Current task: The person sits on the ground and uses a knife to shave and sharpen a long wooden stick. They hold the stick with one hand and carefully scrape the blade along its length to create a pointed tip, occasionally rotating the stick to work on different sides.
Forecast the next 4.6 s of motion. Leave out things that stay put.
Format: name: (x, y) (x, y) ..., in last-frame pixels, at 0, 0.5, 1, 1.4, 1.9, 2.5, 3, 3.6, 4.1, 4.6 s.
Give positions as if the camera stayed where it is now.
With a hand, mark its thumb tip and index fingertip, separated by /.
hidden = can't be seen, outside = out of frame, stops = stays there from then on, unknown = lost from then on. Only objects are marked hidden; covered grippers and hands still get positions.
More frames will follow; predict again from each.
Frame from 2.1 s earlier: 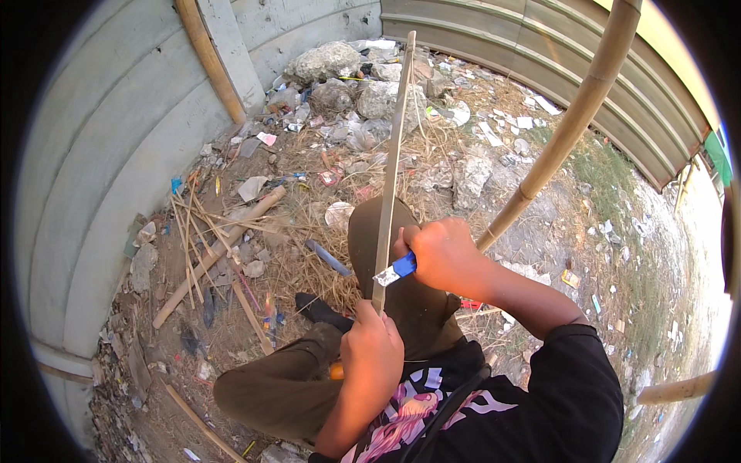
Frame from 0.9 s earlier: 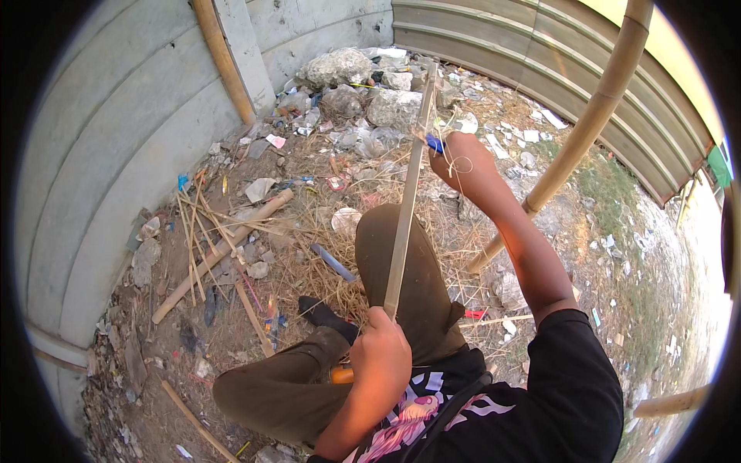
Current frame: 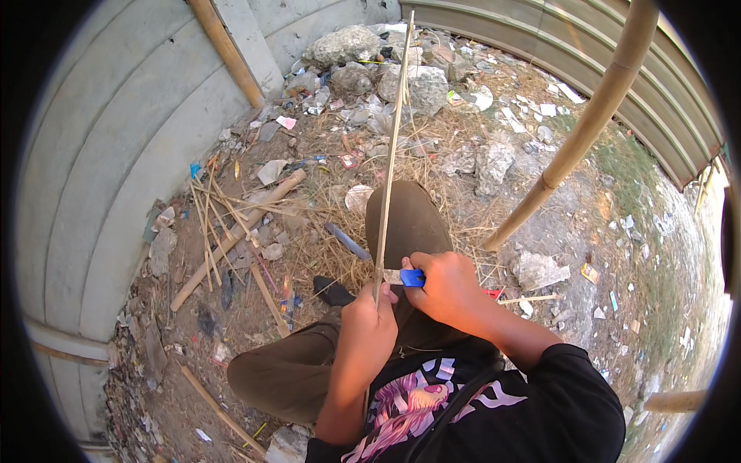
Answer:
long bamboo strip: (389, 185) (381, 177) (411, 174) (376, 171) (413, 175) (406, 171) (420, 174) (399, 182) (389, 185) (372, 191)
blue utility knife: (412, 278) (396, 272) (419, 268) (395, 243) (422, 256) (433, 81) (449, 73) (407, 285) (399, 274) (391, 281)
left hand: (387, 290)/(388, 298) (383, 295)/(378, 296) (395, 300)/(391, 300) (379, 300)/(370, 299) (399, 302)/(391, 302) (400, 305)/(388, 305) (404, 305)/(394, 305) (394, 301)/(390, 303) (393, 292)/(396, 314) (380, 292)/(387, 316)
right hand: (406, 277)/(415, 275) (395, 256)/(408, 254) (419, 270)/(424, 262) (398, 234)/(403, 230) (423, 256)/(428, 247) (433, 95)/(446, 100) (425, 90)/(449, 97) (396, 264)/(412, 272) (393, 244)/(408, 255) (381, 263)/(393, 269)

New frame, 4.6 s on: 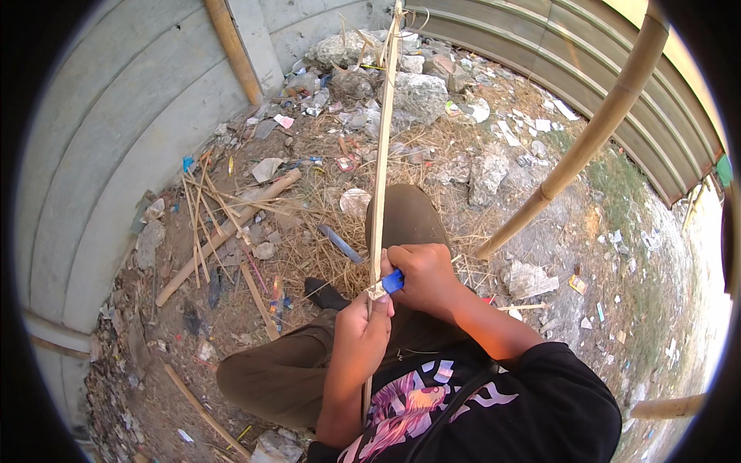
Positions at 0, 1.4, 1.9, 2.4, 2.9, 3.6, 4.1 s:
long bamboo strip: (380, 191) (411, 185) (403, 190) (383, 190) (423, 183) (443, 195) (433, 183)
blue utility knife: (394, 281) (433, 213) (409, 277) (399, 276) (438, 203) (478, 127) (444, 211)
left hand: (383, 292)/(389, 316) (401, 298)/(395, 306) (390, 306)/(377, 295) (380, 306)/(372, 301) (402, 312)/(391, 309) (414, 320)/(404, 318) (408, 317)/(398, 316)
right hand: (384, 263)/(396, 269) (433, 215)/(442, 214) (411, 255)/(425, 261) (399, 264)/(415, 271) (439, 208)/(444, 207) (473, 133)/(482, 141) (442, 194)/(453, 196)

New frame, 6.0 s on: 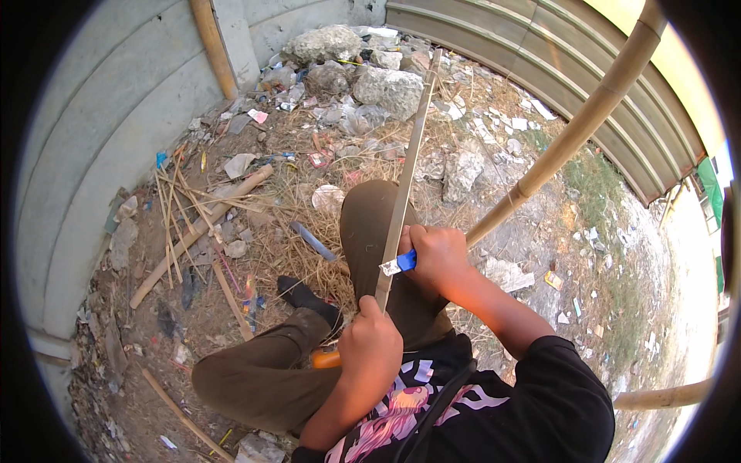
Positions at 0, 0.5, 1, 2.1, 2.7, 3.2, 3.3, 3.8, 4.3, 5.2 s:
long bamboo strip: (404, 191) (410, 186) (392, 183) (410, 185) (423, 193) (410, 187) (407, 186) (394, 183) (415, 189) (181, 229)
blue utility knife: (406, 262) (446, 91) (397, 279) (423, 201) (461, 114) (415, 241) (409, 267) (409, 216) (448, 96) (378, 182)
left hand: (383, 313)/(372, 313) (388, 316)/(377, 314) (372, 306)/(363, 305) (392, 314)/(382, 315) (392, 318)/(383, 319) (387, 312)/(377, 310) (384, 312)/(375, 308) (375, 315)/(370, 312) (389, 319)/(381, 319) (170, 233)/(166, 233)
right hand: (401, 236)/(415, 251) (445, 97)/(453, 102) (390, 271)/(402, 277) (419, 193)/(426, 197) (448, 124)/(460, 130) (415, 233)/(430, 241) (407, 255)/(423, 263) (403, 214)/(412, 218) (446, 103)/(457, 111) (330, 207)/(338, 209)

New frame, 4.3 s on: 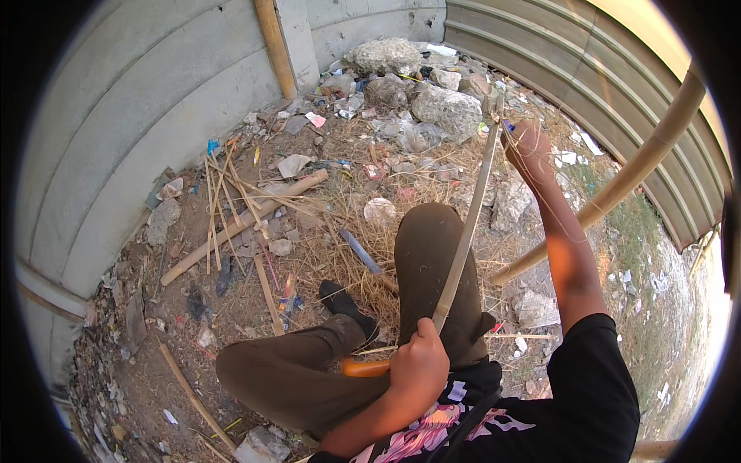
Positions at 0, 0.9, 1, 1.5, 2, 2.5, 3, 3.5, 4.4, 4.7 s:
long bamboo strip: (472, 218) (232, 224) (240, 222) (266, 228) (242, 257) (251, 247) (254, 223) (263, 194) stops
blue utility knife: (508, 127) (431, 204) (424, 210) (394, 239) stops
machete with wooden handle: (367, 259) (367, 259) (367, 259) (367, 264) (376, 261) (409, 252) (375, 257) (357, 206) (360, 202) (368, 242)
left hand: (431, 340)/(424, 339) (221, 226)/(216, 225) (232, 228)/(227, 227) (265, 234)/(256, 233) (270, 248)/(261, 247) (286, 241)/(286, 239) (286, 223)/(286, 223) (294, 199)/(295, 198) stops
right hand: (506, 135)/(515, 143) (381, 222)/(388, 225) (384, 238)/(389, 237) (382, 295)/(384, 289) (379, 282)/(385, 282) (402, 258)/(413, 263) (366, 257)/(374, 260) (363, 244)/(370, 255) (366, 225)/(375, 235) (364, 249)/(373, 258)

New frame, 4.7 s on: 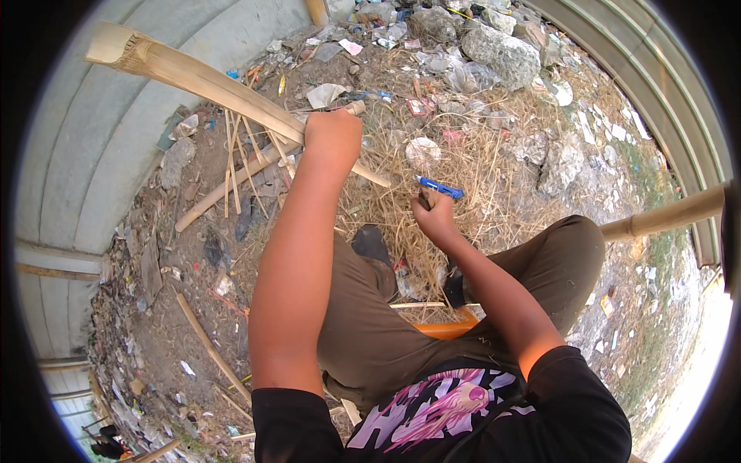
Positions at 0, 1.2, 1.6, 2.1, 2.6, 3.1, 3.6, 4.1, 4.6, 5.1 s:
long bamboo strip: (299, 132) (284, 154) (281, 158) (259, 181) (243, 194) (281, 144) (392, 169) (361, 136) (313, 150) (341, 150)
blue utility knife: (440, 188) (440, 188) (440, 188) (438, 193) (454, 140) (482, 157) (477, 133) (416, 102) (347, 133) (370, 135)
machete with wooden handle: (421, 194) (404, 229) stops
left hand: (340, 141)/(340, 140) (327, 157)/(327, 154) (324, 162)/(321, 155) (317, 188)/(305, 172) (296, 202)/(282, 195) (294, 145)/(286, 151) (391, 165)/(395, 185) (358, 127)/(377, 144) (309, 148)/(334, 169) (333, 153)/(360, 174)
right hand: (411, 199)/(420, 209) (410, 257)/(420, 262) (443, 207)/(444, 201) (449, 202)/(453, 193) (451, 147)/(448, 146) (479, 167)/(474, 167) (466, 141)/(459, 148) (417, 111)/(419, 121) (350, 144)/(367, 142) (362, 149)/(390, 141)

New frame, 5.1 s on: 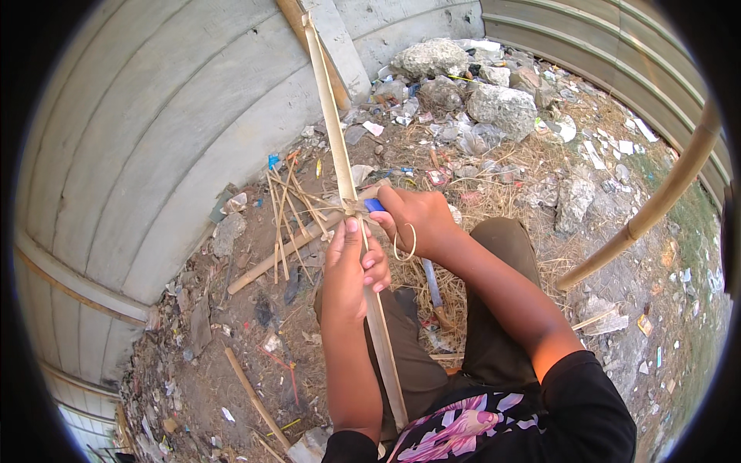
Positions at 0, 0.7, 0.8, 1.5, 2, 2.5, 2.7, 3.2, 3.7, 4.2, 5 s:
long bamboo strip: (353, 216) (367, 212) (377, 213) (444, 209) (378, 209) (380, 221) (383, 222) (371, 222) (381, 214) (372, 216) (373, 227)
blue utility knife: (374, 205) (395, 205) (403, 205) (452, 169) (441, 165) (423, 182) (417, 189) (403, 187) (406, 199) (396, 210) (393, 207)
left hand: (348, 219)/(368, 232) (363, 215)/(379, 228) (373, 213)/(389, 229) (444, 213)/(455, 231) (375, 210)/(387, 225) (408, 220)/(394, 215) (409, 223)/(404, 225) (394, 220)/(391, 234) (383, 210)/(401, 223) (374, 212)/(384, 239) (372, 225)/(384, 252)
right hand: (370, 216)/(391, 208) (388, 218)/(398, 207) (394, 211)/(400, 210) (426, 170)/(439, 169) (435, 168)/(441, 161) (430, 159)/(418, 165) (424, 167)/(408, 173) (413, 222)/(401, 200) (406, 201)/(417, 201) (398, 217)/(413, 211) (392, 217)/(411, 208)

